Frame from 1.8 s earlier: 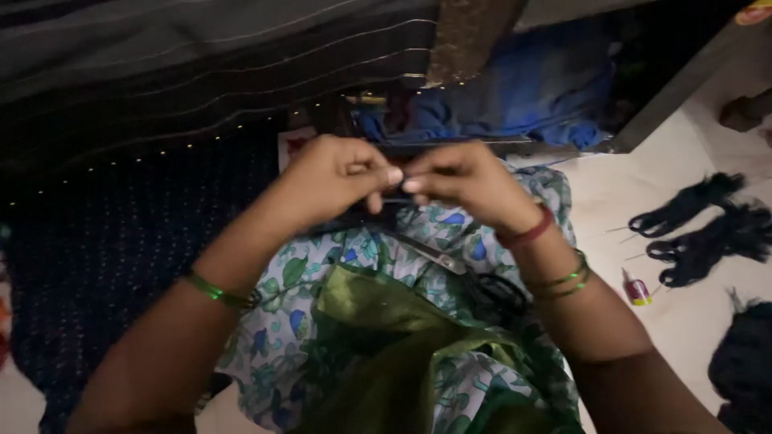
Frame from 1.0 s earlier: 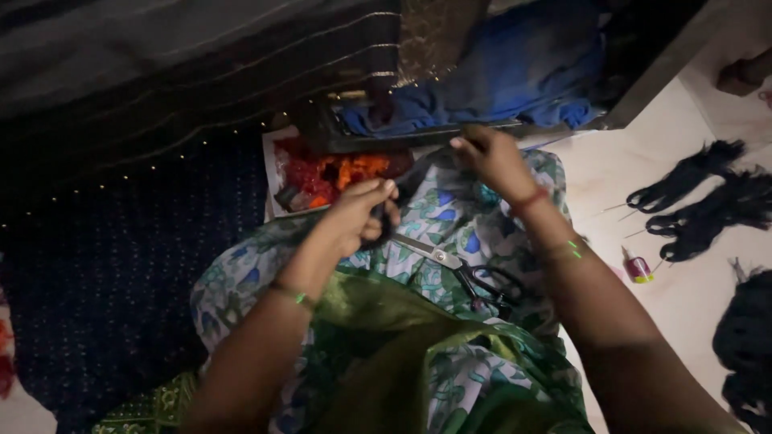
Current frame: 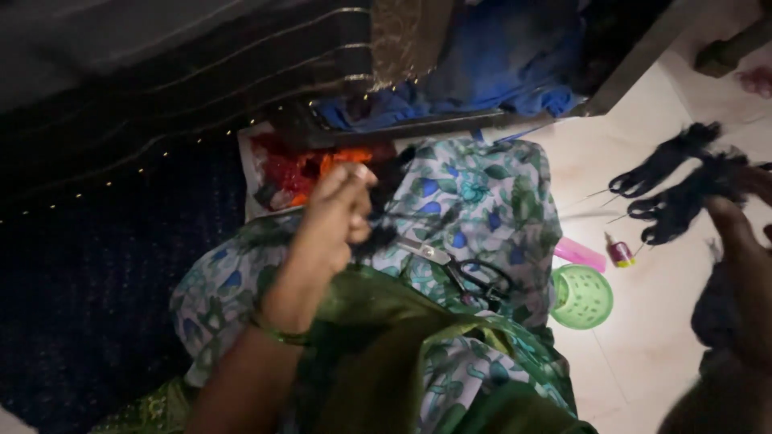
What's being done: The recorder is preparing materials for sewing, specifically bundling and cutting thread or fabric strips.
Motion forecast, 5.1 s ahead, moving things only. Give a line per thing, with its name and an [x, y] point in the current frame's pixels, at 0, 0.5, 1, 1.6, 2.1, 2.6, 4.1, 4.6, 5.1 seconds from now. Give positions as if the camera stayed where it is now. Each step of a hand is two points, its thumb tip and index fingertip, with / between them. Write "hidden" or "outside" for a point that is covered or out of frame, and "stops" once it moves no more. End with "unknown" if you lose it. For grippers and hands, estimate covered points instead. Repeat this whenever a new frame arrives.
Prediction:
thin bundle of dark navy thread: [386, 199] [287, 229] [391, 176] [331, 167] [295, 252] [243, 319] [260, 293] [269, 286] [275, 276]
left hand: [362, 172]/[365, 182] [236, 169]/[247, 179] [190, 208]/[193, 208] [123, 236]/[130, 236] [244, 249]/[248, 248] [76, 431]/outside [179, 313]/[173, 308] [374, 231]/[367, 215] [373, 233]/[370, 227]
right hand: [708, 204]/[737, 184] [347, 235]/[337, 233] [596, 151]/[581, 157] [549, 126]/[529, 136] [335, 222]/[345, 231] [315, 254]/[328, 263] [336, 231]/[340, 237] [384, 219]/[381, 223] [406, 220]/[407, 224]

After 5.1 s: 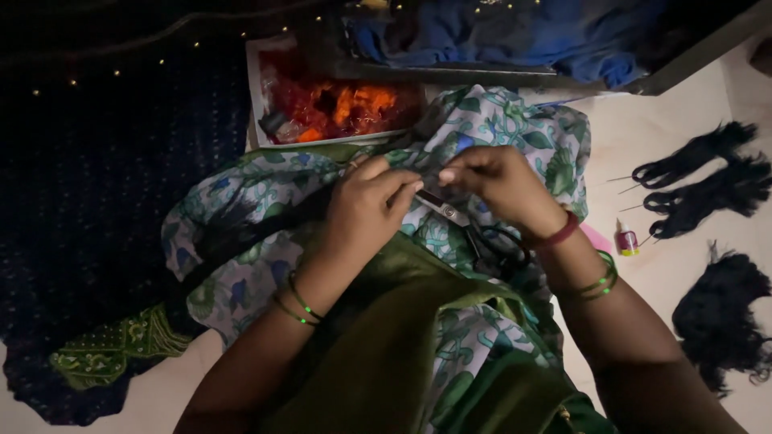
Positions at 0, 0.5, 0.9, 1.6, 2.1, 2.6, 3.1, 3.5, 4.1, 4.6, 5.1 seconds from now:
black-handled metal scissors: [460, 218] [469, 225] [529, 242] [450, 207] [467, 190] stops
thin bundle of dark navy thread: [302, 212] [390, 189] [389, 178] [373, 182] [388, 178] [397, 177] [385, 181] [389, 165] [383, 190] [395, 194] [385, 185]
small green plastic basket: [589, 284] [589, 284] [589, 284] [589, 284] [589, 284] [599, 228] [595, 218] stops
left hand: [415, 184]/[413, 177] [403, 148]/[398, 147] [399, 129]/[401, 134] [368, 126]/[365, 127] [395, 129]/[394, 125] [406, 131]/[407, 130] [390, 146]/[390, 143] [416, 159]/[414, 155] [412, 190]/[418, 189] [421, 193]/[418, 176] [415, 183]/[417, 173]
right hand: [445, 179]/[444, 184] [525, 291]/[517, 247] [550, 297]/[545, 282] [464, 272]/[470, 261] [567, 244]/[567, 225] [561, 229]/[567, 216] [577, 232]/[579, 214] [602, 188]/[599, 184] [446, 186]/[433, 166] [435, 186]/[438, 184] [455, 189]/[447, 162]

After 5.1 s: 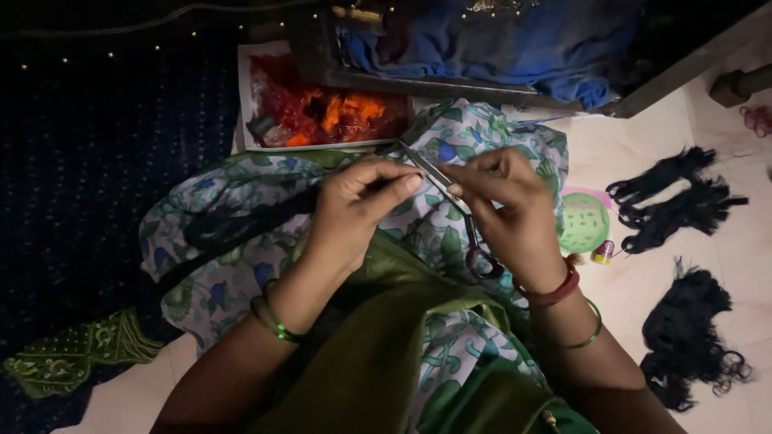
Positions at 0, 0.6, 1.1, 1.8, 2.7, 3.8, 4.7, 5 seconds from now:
thin bundle of dark navy thread: [384, 184] [384, 182] [383, 185] [396, 193] [422, 189] [434, 214] [425, 223] [406, 213]
sewing needle: [426, 185] [422, 190] [418, 193] [421, 222] [445, 191] hidden hidden [433, 225]
left hand: [414, 183]/[416, 174] [404, 183]/[408, 177] [404, 185]/[409, 181] [413, 200]/[413, 199] [417, 213]/[421, 200] [404, 219]/[419, 210] [408, 223]/[409, 219] [416, 217]/[404, 194]
right hand: [452, 191]/[446, 164] [425, 213]/[425, 205] [424, 215]/[423, 209] [426, 211]/[429, 198] [448, 186]/[435, 175] [459, 223]/[466, 210] [451, 227]/[441, 217] [451, 221]/[446, 209]

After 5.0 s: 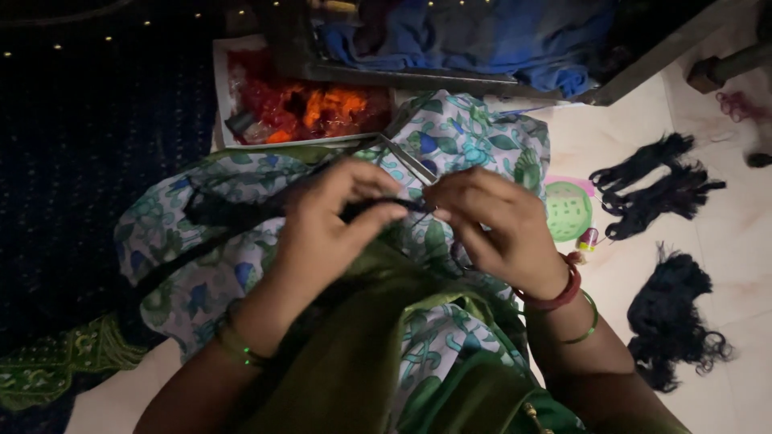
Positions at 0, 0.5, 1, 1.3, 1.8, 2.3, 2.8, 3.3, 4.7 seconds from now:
thin bundle of dark navy thread: [392, 205] [398, 188] [325, 195] [418, 170] [501, 166] [421, 179] [586, 230] hidden hidden
long bundle of dark navy thread: [223, 223] [223, 223] [223, 223] [223, 223] [223, 223] [223, 223] [223, 223] [223, 223] [174, 233]
sewing needle: [420, 217] [374, 184] [337, 158] [318, 145] hidden hidden hidden hidden hidden
left hand: [402, 210]/[389, 186] [402, 207]/[395, 209] [301, 126]/[306, 130] [319, 153]/[320, 127] [344, 215]/[347, 210] [352, 184]/[365, 189] [427, 268]/[414, 282] [397, 232]/[397, 228] [146, 215]/[143, 206]
right hand: [437, 213]/[432, 201] [417, 205]/[419, 202] [367, 326]/[353, 328] [512, 213]/[508, 219] [610, 140]/[598, 145] [446, 232]/[444, 194] [766, 239]/[746, 231] outside [280, 202]/[257, 185]

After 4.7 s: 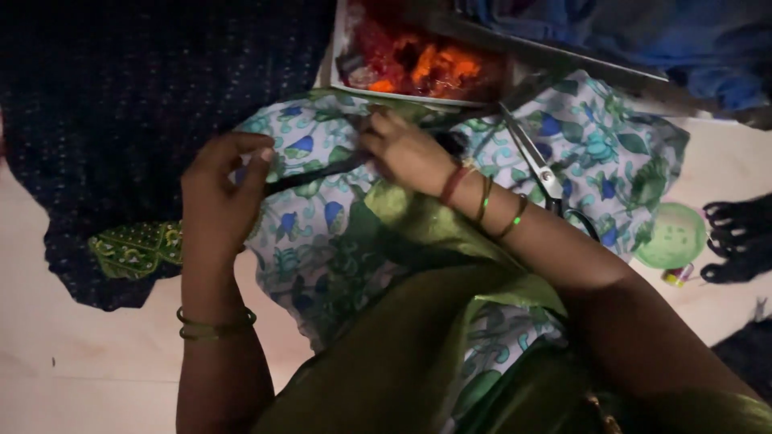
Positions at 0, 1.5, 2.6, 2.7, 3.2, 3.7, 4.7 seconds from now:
long bundle of dark navy thread: [320, 175] [655, 26] [695, 70] [657, 77] [605, 105] [675, 77] [734, 42]
left hand: [270, 149]/[268, 140] [524, 9]/outside [545, 84]/[537, 67] [540, 104]/[532, 90] [460, 96]/[453, 102] [560, 89]/[544, 85] [586, 55]/[572, 56]
right hand: [378, 164]/[360, 142] [570, 56]/[565, 49] [599, 127]/[596, 96] [570, 115]/[564, 66] [633, 152]/[622, 153] [597, 108]/[613, 50] [602, 83]/[639, 1]

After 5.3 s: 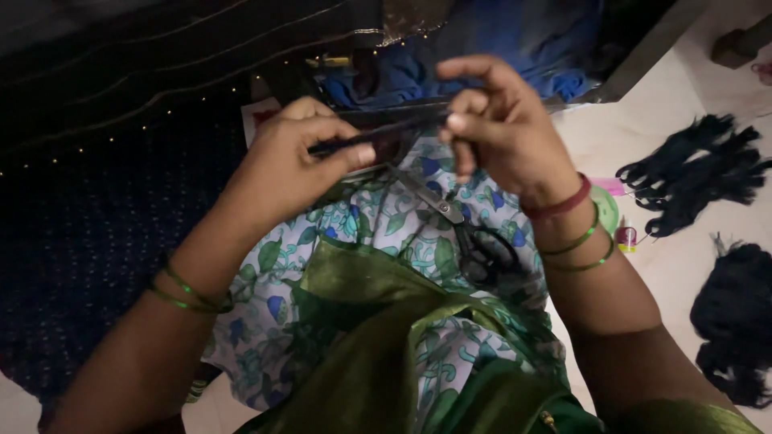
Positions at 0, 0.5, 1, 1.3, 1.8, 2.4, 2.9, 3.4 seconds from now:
long bundle of dark navy thread: [392, 129] [379, 165] [361, 238] [307, 252] [270, 308] [254, 264] [254, 230] [350, 178]
left hand: [363, 147]/[359, 139] [385, 173]/[387, 168] [305, 286]/[314, 299] [249, 288]/[264, 296] [222, 286]/[240, 289] [252, 282]/[254, 277] [274, 236]/[273, 239] [272, 206]/[282, 219]
right hand: [453, 118]/[445, 71] [425, 143]/[421, 105] [442, 193]/[438, 195] [351, 152]/[354, 151] [302, 279]/[293, 268] [303, 240]/[300, 237] [271, 245]/[238, 207] [455, 130]/[452, 133]

